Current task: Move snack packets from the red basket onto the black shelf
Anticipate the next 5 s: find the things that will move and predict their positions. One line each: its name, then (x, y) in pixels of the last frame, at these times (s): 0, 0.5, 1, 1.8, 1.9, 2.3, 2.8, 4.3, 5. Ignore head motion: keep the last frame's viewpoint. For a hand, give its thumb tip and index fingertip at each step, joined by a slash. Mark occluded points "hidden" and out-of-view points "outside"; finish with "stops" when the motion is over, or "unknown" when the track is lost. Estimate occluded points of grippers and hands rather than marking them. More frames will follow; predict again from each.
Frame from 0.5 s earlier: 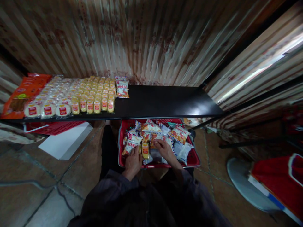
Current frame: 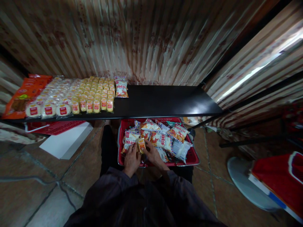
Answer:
small yellow cake packet: (142, 146) (141, 141) (139, 141) (135, 141) (135, 141) (134, 143) (134, 145) (119, 123) (111, 117)
left hand: (138, 153)/(137, 143) (137, 148)/(138, 141) (138, 147)/(138, 140) (136, 146)/(135, 141) (134, 145)/(134, 141) (131, 144)/(133, 145) (131, 144)/(133, 144) (119, 130)/(116, 123) (112, 123)/(109, 116)
right hand: (143, 148)/(143, 140) (142, 145)/(142, 138) (142, 144)/(141, 137) (141, 145)/(138, 139) (141, 145)/(139, 139) (139, 145)/(139, 139) (139, 145)/(136, 141) (121, 127)/(122, 123) (114, 120)/(114, 117)

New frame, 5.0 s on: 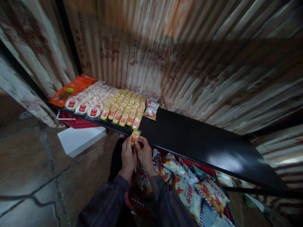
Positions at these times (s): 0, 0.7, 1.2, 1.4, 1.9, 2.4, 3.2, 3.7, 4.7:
small yellow cake packet: (135, 137) (131, 125) (131, 123) (131, 123) (131, 121) hidden hidden hidden (129, 122)
left hand: (134, 145)/(133, 136) (131, 131)/(128, 123) (131, 127)/(128, 121) (132, 127)/(129, 121) (131, 125)/(126, 118) (131, 121)/(128, 112) (131, 120)/(128, 111) (131, 120)/(128, 111) (128, 124)/(121, 115)
right hand: (136, 142)/(137, 137) (136, 131)/(134, 127) (137, 132)/(135, 126) (137, 132)/(135, 126) (138, 130)/(137, 125) (136, 121)/(139, 114) (134, 120)/(137, 114) (134, 120)/(138, 113) (162, 168)/(159, 160)

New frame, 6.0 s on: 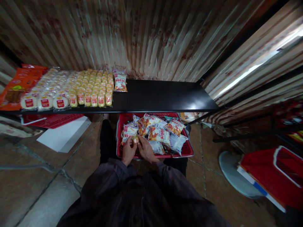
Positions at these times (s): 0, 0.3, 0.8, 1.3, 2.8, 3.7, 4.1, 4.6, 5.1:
small yellow cake packet: (135, 140) (135, 143) (134, 142) (134, 141) (131, 142) (132, 139) (132, 136) (133, 137) (132, 134)
left hand: (135, 143)/(134, 137) (132, 143)/(134, 139) (132, 141)/(133, 139) (129, 140)/(131, 138) (130, 139)/(134, 138) unknown
right hand: (139, 144)/(137, 136) (139, 142)/(137, 136) (138, 143)/(136, 136) (138, 142)/(136, 138) (137, 141)/(135, 137) (136, 140)/(134, 137) (134, 140)/(134, 137) (134, 139)/(134, 135) (134, 138)/(135, 133)

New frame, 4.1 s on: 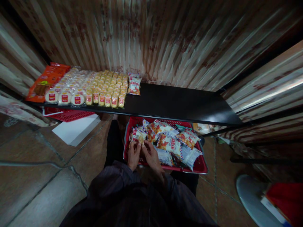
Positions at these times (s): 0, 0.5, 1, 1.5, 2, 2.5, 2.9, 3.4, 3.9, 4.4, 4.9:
small yellow cake packet: (141, 141) (141, 141) (141, 139) (135, 129) (122, 115) (112, 110) (103, 107) (100, 101) (102, 100) stops
left hand: (139, 144)/(139, 145) (138, 146)/(138, 143) (137, 145)/(138, 140) (131, 135)/(132, 131) (118, 121)/(119, 117) (111, 116)/(109, 112) (105, 111)/(100, 106) (101, 105)/(98, 101) (101, 103)/(98, 100) (101, 102)/(98, 97) (103, 103)/(99, 96)
right hand: (143, 146)/(142, 141) (143, 145)/(143, 140) (143, 143)/(143, 138) (137, 133)/(137, 129) (123, 120)/(123, 115) (115, 114)/(114, 109) (106, 109)/(106, 105) (102, 105)/(101, 101) (110, 106)/(107, 101) (118, 100)/(120, 93) (116, 100)/(118, 94)

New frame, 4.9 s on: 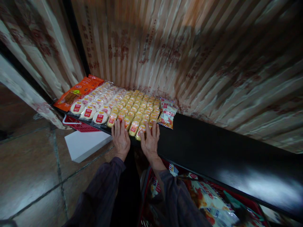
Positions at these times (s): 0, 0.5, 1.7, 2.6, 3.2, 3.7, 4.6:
left hand: (125, 130)/(123, 120) (126, 129)/(123, 120) (133, 127)/(129, 117) (133, 128)/(127, 119) (132, 129)/(123, 118) (157, 175)/(159, 161) (169, 220)/(175, 206)
right hand: (142, 131)/(145, 123) (141, 131)/(145, 122) (141, 131)/(145, 123) (143, 131)/(148, 122) (163, 146)/(164, 138) (204, 209)/(205, 194) (218, 224)/(216, 211)

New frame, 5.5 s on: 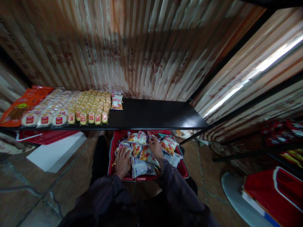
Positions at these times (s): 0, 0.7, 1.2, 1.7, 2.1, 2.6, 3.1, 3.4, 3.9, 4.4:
white snack bag with striped edges: (138, 138) (137, 140) (137, 147) (140, 144) (142, 143) (144, 145) (144, 144) (144, 144) (146, 143) (144, 144)
left hand: (127, 158)/(130, 151) (127, 158)/(130, 151) (126, 146)/(126, 142) (130, 148)/(131, 146) (134, 147)/(134, 145) (140, 144)/(138, 144) (140, 144)/(138, 143) (143, 146)/(142, 144) (142, 143)/(143, 143) (140, 144)/(140, 145)
right hand: (150, 140)/(149, 137) (144, 146)/(139, 137) (143, 147)/(138, 138) (146, 141)/(142, 141) (148, 142)/(146, 138) (150, 144)/(146, 141) (148, 142)/(144, 140) stops

